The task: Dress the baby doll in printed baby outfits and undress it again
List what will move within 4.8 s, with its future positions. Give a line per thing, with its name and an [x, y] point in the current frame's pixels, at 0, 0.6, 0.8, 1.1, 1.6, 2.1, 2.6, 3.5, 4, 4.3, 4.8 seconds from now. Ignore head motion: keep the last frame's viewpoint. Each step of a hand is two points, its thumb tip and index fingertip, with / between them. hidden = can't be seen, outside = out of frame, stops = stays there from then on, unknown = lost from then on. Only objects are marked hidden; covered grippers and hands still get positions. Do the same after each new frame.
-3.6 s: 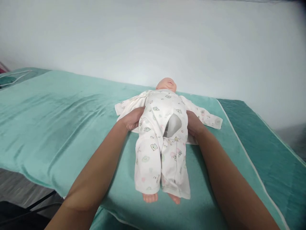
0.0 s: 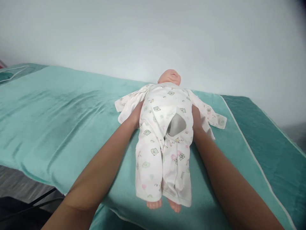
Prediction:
right hand: [183, 108]/[181, 111] [186, 106]/[183, 106] [186, 105]/[184, 105] [189, 103]/[186, 103] [186, 96]/[182, 95] [170, 93]/[173, 93] [169, 87]/[173, 90] [167, 90]/[171, 94] [167, 91]/[170, 95] [170, 91]/[173, 96] [175, 93]/[173, 91]

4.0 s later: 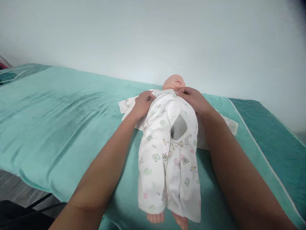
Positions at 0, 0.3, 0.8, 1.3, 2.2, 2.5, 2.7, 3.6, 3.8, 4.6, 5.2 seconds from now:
baby doll: [171, 114] [171, 114] [171, 114] [171, 121] stops
white printed baby pants: [170, 146] [170, 146] [170, 144] [169, 162] [168, 174] [169, 152] [169, 157] [169, 151] [169, 151] [169, 151] [168, 147]
left hand: [154, 100]/[154, 102] [152, 97]/[151, 99] [150, 102]/[153, 97] [136, 144]/[141, 142] [134, 150]/[140, 148] [134, 149]/[140, 147] [134, 149]/[140, 147] [133, 148]/[139, 145] [139, 149]/[145, 139] [151, 137]/[157, 130] [158, 139]/[163, 129]
right hand: [176, 93]/[179, 98] [179, 94]/[182, 99] [184, 96]/[182, 93] outside/[172, 206] outside [188, 220]/[187, 205] outside/[193, 225] [171, 167]/[167, 151] [173, 156]/[164, 150] [206, 138]/[195, 133] [182, 144]/[177, 140]

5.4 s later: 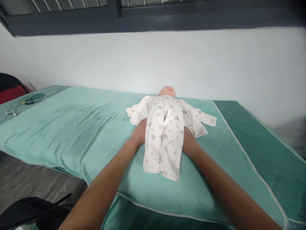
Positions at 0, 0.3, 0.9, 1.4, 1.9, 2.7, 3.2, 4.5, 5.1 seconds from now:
white printed baby shirt: [166, 100] [166, 100] [166, 100] [166, 104] [166, 104] [161, 108] [164, 114] [165, 118] [165, 117]
left hand: [155, 131]/[159, 125] [156, 129]/[159, 124] [150, 125]/[151, 128] [138, 123]/[142, 121] [135, 120]/[133, 120] [140, 116]/[139, 123] [163, 118]/[165, 121] [165, 96]/[164, 98] [165, 96]/[164, 96]
right hand: [173, 136]/[169, 131] [174, 132]/[170, 129] [173, 135]/[170, 129] [199, 125]/[196, 123] [203, 117]/[203, 121] [167, 99]/[170, 103] [170, 98]/[171, 103] [166, 94]/[165, 97] [165, 96]/[165, 97]

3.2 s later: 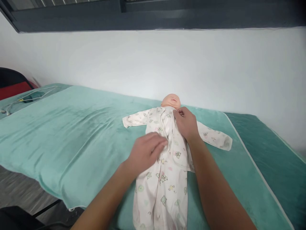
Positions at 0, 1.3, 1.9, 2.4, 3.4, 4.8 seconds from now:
left hand: [164, 141]/[166, 144] [169, 107]/[168, 109] [169, 107]/[168, 107] [171, 107]/[168, 106] [165, 112]/[166, 114] [169, 117]/[168, 122]
right hand: [175, 111]/[176, 116] [171, 106]/[170, 108] [169, 108]/[170, 109] [167, 112]/[168, 109] [171, 124]/[178, 128] [167, 123]/[169, 118]

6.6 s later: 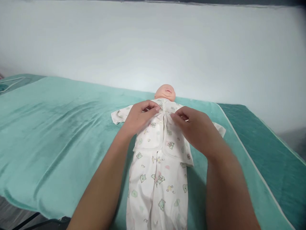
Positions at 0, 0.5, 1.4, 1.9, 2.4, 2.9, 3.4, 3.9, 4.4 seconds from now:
left hand: [160, 109]/[160, 113] [164, 125]/[161, 126] [166, 123]/[162, 123] [165, 124]/[159, 123] [162, 132]/[161, 132] [138, 113]/[145, 105] [117, 121]/[113, 111] [116, 121]/[115, 113] [114, 121]/[115, 111]
right hand: [173, 116]/[176, 124] [168, 127]/[180, 134] [165, 115]/[167, 125] [165, 115]/[166, 124] [163, 120]/[164, 123] [172, 113]/[169, 104] [202, 136]/[207, 124] [216, 137]/[219, 130] [215, 135]/[217, 129]

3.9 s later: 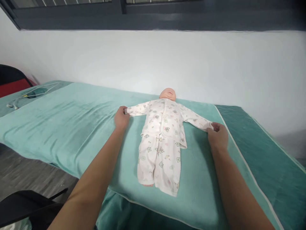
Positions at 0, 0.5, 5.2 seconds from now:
right hand: [209, 128]/[212, 124] [207, 127]/[210, 123] [225, 162]/[237, 150]

